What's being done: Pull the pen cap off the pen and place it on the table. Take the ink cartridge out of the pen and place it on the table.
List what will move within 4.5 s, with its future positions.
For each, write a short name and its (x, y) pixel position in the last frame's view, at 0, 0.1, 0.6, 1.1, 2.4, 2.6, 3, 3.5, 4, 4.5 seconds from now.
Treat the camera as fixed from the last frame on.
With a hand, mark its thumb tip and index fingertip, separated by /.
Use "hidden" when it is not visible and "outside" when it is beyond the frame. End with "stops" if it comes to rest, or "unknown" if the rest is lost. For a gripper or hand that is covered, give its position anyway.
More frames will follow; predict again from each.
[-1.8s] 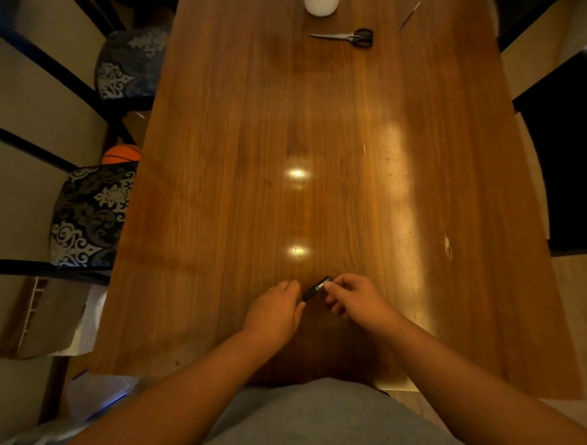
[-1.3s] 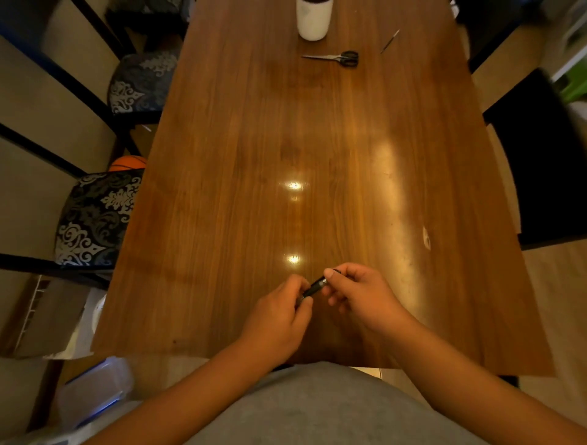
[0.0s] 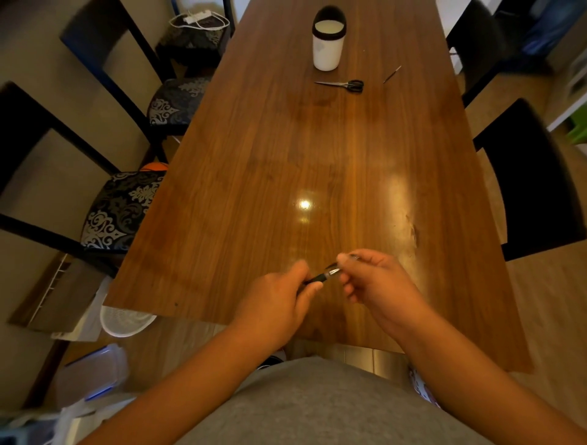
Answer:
pen barrel with black grip: (314, 280) (295, 286) (249, 284) (257, 271) (274, 240) (279, 241) (280, 239) (282, 246) (278, 250) (274, 250)
pen cap with black clip: (337, 267) (384, 232) (362, 256) (341, 281) hidden hidden (340, 281) stops
small metal pen tip cone: (333, 272) (313, 278) (262, 273) (269, 261) hidden hidden (289, 228) (293, 239) (291, 240) (287, 238)
left hand: (320, 284)/(306, 287) (299, 288)/(286, 293) (251, 287)/(247, 296) (256, 278)/(260, 277) (275, 249)/(271, 250) (275, 246)/(275, 256) (279, 248)/(276, 247) (278, 252)/(279, 256) (273, 256)/(275, 261) (269, 257)/(270, 261)
right hand: (340, 255)/(339, 266) (384, 227)/(384, 234) (360, 262)/(362, 260) (340, 281)/(340, 282) (284, 224)/(286, 235) (285, 224)/(287, 233) (288, 217)/(291, 230) (293, 232)/(292, 234) (292, 239)/(290, 241) (287, 237)/(285, 240)

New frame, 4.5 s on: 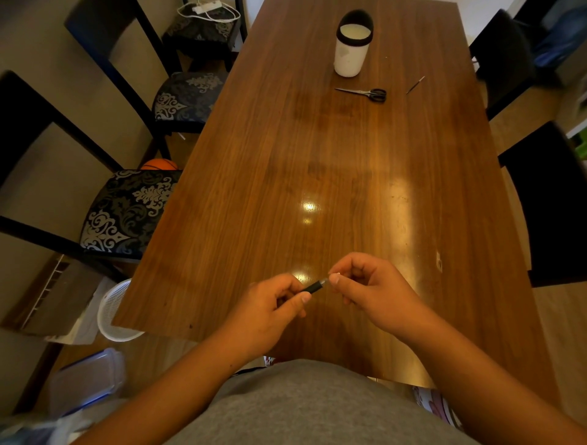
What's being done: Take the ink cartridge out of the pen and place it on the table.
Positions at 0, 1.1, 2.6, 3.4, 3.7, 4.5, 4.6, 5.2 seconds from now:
pen barrel with black grip: (313, 288) (303, 254) (336, 297) (298, 282) (290, 273) (291, 268) (290, 267) (302, 272)
small metal pen tip cone: (329, 278) hidden hidden hidden hidden hidden hidden (357, 282)
clear empty ink cartridge: hidden (318, 247) (361, 281) (348, 266) (333, 284) (332, 288) stops
left hand: (307, 295)/(309, 301) (299, 257)/(300, 261) (329, 301)/(335, 307) (292, 287)/(296, 289) (284, 277)/(288, 278) (285, 271)/(289, 272) (285, 269)/(288, 274) (300, 280)/(297, 282)
right hand: (329, 276)/(328, 280) (355, 277)/(359, 280) (360, 283)/(355, 285) (351, 247)/(353, 240) (331, 266)/(332, 263) (328, 268)/(332, 268) (330, 266)/(335, 265) (387, 345)/(404, 313)

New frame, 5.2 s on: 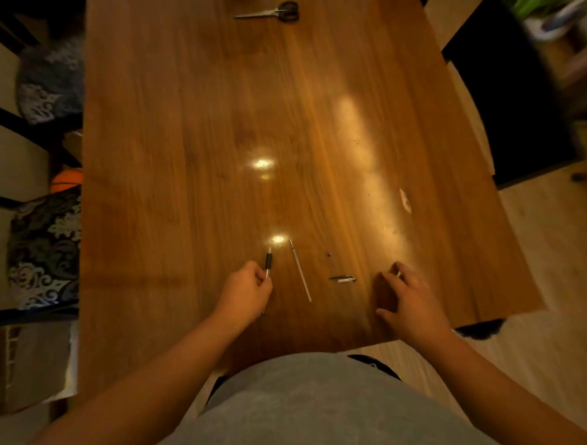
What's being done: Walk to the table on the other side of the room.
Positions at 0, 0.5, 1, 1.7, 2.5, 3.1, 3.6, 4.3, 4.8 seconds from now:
left hand: (268, 277)/(264, 282) (272, 275)/(266, 282) (283, 296)/(269, 307) outside/(383, 442) (551, 438)/(540, 437) outside outside outside outside
right hand: (376, 311)/(384, 270) (376, 308)/(383, 268) (387, 304)/(392, 281) outside outside outside outside outside outside

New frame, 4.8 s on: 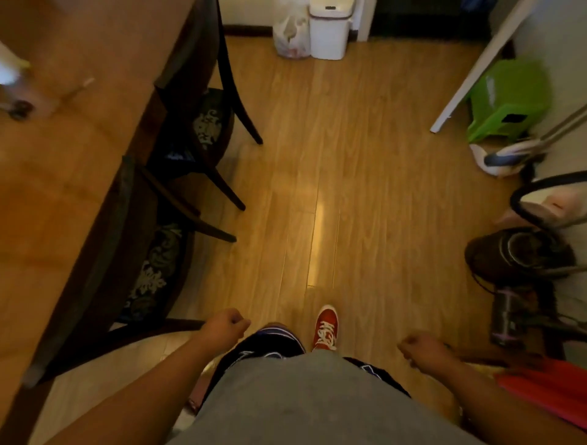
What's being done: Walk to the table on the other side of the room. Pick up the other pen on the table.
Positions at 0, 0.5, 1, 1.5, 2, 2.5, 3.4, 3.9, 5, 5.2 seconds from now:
dark full ink cartridge: (75, 92) (75, 92) (75, 92) (75, 92) (75, 92) (69, 96) (70, 85) (132, 71) (263, 294) (247, 316)
left hand: (248, 320)/(242, 331) (238, 244)/(234, 252) (245, 127)/(244, 136) (199, 26)/(198, 30) (101, 79)/(89, 91) (99, 98)/(64, 109) (103, 109)/(75, 115) (156, 104)/(155, 117) (414, 249)/(420, 245) (404, 312)/(409, 307)
right hand: (401, 347)/(407, 358) (364, 201)/(367, 206) (372, 130)/(379, 135) (236, 2)/(233, 7) (106, 36)/(108, 43) (66, 84)/(61, 82) (65, 75)/(62, 79) (130, 61)/(128, 60) (266, 286)/(269, 286) (249, 310)/(253, 310)

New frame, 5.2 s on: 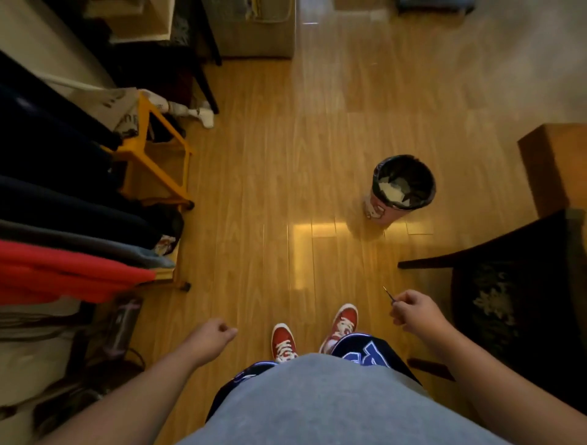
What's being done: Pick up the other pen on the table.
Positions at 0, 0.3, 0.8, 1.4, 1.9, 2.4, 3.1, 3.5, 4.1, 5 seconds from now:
dark full ink cartridge: (391, 296) (408, 256) (378, 132) (392, 90) (433, 67) (467, 15) (519, 46) outside outside outside
left hand: (237, 329)/(230, 335) (283, 228)/(279, 233) (261, 174)/(256, 182) (286, 50)/(280, 57) outside/(346, 3) outside outside outside outside outside
right hand: (394, 304)/(389, 305) (412, 260)/(408, 262) (381, 132)/(377, 134) (395, 85)/(391, 86) (436, 65)/(434, 60) (468, 12)/(468, 5) (522, 41)/(521, 33) outside outside outside

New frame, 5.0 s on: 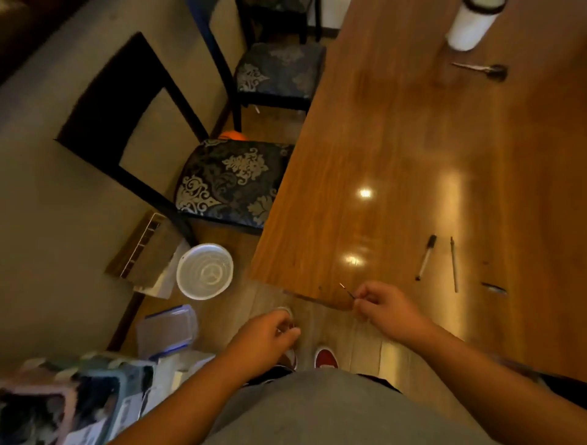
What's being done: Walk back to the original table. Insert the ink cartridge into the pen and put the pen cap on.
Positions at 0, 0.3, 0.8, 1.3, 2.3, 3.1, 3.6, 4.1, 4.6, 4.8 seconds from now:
pen barrel with black grip: (427, 256) (427, 256) (427, 256) (430, 242) (378, 215) (377, 205) (406, 201) (439, 209) (439, 226) (436, 236)
dark full ink cartridge: (350, 294) (384, 258) (476, 264) (515, 251) (446, 176) (440, 167) (450, 174) (466, 195) (461, 216) (458, 227)
left hand: (299, 329)/(296, 325) (339, 264)/(338, 260) (430, 246)/(415, 244) (425, 244)/(420, 243) (367, 220)/(383, 215) (365, 208)/(382, 204) (395, 202)/(410, 200) (429, 212)/(449, 208) (433, 229)/(445, 223) (431, 239)/(442, 234)
right hand: (356, 302)/(352, 304) (387, 246)/(386, 246) (480, 256)/(480, 252) (519, 242)/(520, 243) (464, 166)/(469, 164) (454, 159)/(458, 155) (437, 182)/(448, 169) (453, 205)/(455, 196) (494, 264)/(497, 257) (484, 264)/(485, 259)

